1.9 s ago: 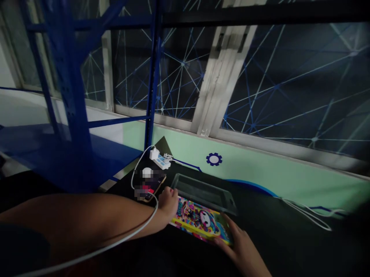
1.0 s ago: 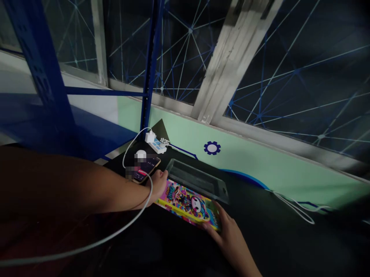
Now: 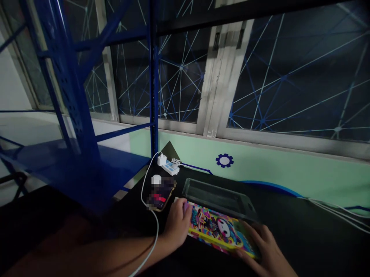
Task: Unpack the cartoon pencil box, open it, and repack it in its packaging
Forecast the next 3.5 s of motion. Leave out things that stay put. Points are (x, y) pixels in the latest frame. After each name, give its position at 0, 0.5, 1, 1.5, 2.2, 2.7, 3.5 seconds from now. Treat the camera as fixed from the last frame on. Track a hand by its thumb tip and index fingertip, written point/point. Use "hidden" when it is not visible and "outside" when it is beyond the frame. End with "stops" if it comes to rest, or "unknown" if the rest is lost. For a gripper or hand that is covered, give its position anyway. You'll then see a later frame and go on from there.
green cartoon pencil box: (219, 229) (208, 223) (211, 225) (212, 228) (210, 223) (212, 228) (213, 231)
left hand: (188, 205)/(189, 204) (192, 210)/(190, 203) (190, 201)/(191, 205) (199, 253)/(195, 206) (195, 242)/(194, 206) (191, 237)/(188, 198) (175, 217)/(176, 197)
right hand: (240, 247)/(239, 224) (222, 240)/(215, 214) (221, 247)/(214, 215) (224, 252)/(215, 216) (223, 244)/(219, 237) (238, 268)/(230, 256) (249, 235)/(254, 221)

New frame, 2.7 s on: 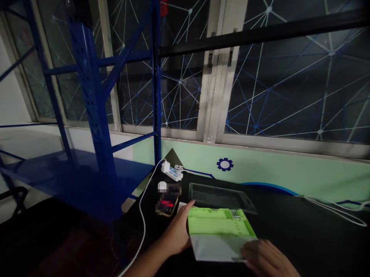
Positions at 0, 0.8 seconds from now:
left hand: (201, 238)/(195, 201) (185, 221)/(185, 201)
right hand: (246, 263)/(239, 252) (253, 231)/(257, 218)

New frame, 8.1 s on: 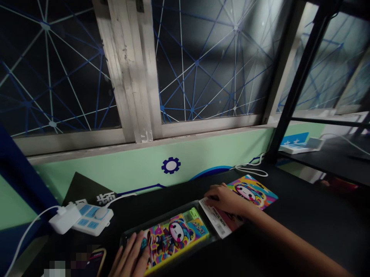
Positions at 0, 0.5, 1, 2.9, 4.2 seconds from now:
clear plastic blister tray: hidden hidden hidden (147, 241) (182, 228)
printed cartoon backing card: (240, 202) (236, 206) (235, 205) (198, 230) (183, 227)
right hand: (206, 201)/(204, 201) (201, 201)/(200, 202) (194, 202)/(195, 201) outside/(145, 227) unknown

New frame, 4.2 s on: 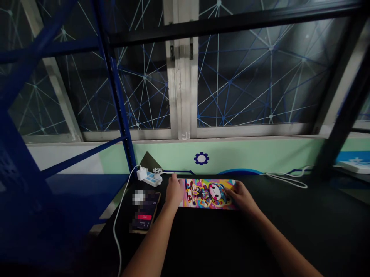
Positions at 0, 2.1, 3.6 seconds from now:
clear plastic blister tray: (206, 195) (209, 216) (204, 214)
printed cartoon backing card: (207, 194) (209, 215) (204, 222)

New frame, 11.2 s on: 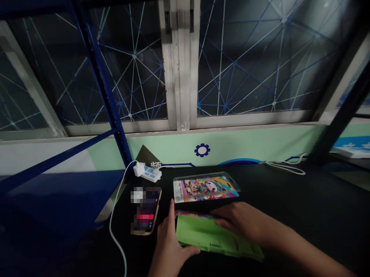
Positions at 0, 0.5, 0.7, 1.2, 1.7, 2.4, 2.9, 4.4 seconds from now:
green cartoon pencil box: (214, 236) (215, 230) (211, 228) (216, 240) (216, 230) (213, 231) (213, 230) (212, 225)
left hand: (188, 247)/(170, 201) (190, 244)/(170, 202) (189, 237)/(170, 202) (186, 235)/(183, 223) (196, 261)/(179, 204) (195, 258)/(175, 202) (194, 257)/(177, 203) (189, 235)/(169, 201)
right hand: (216, 215)/(216, 215) (227, 204)/(222, 198) (232, 235)/(227, 229) (239, 229)/(233, 221) (225, 209)/(226, 213) (204, 220)/(210, 215) (199, 211)/(207, 212) (245, 234)/(236, 215)

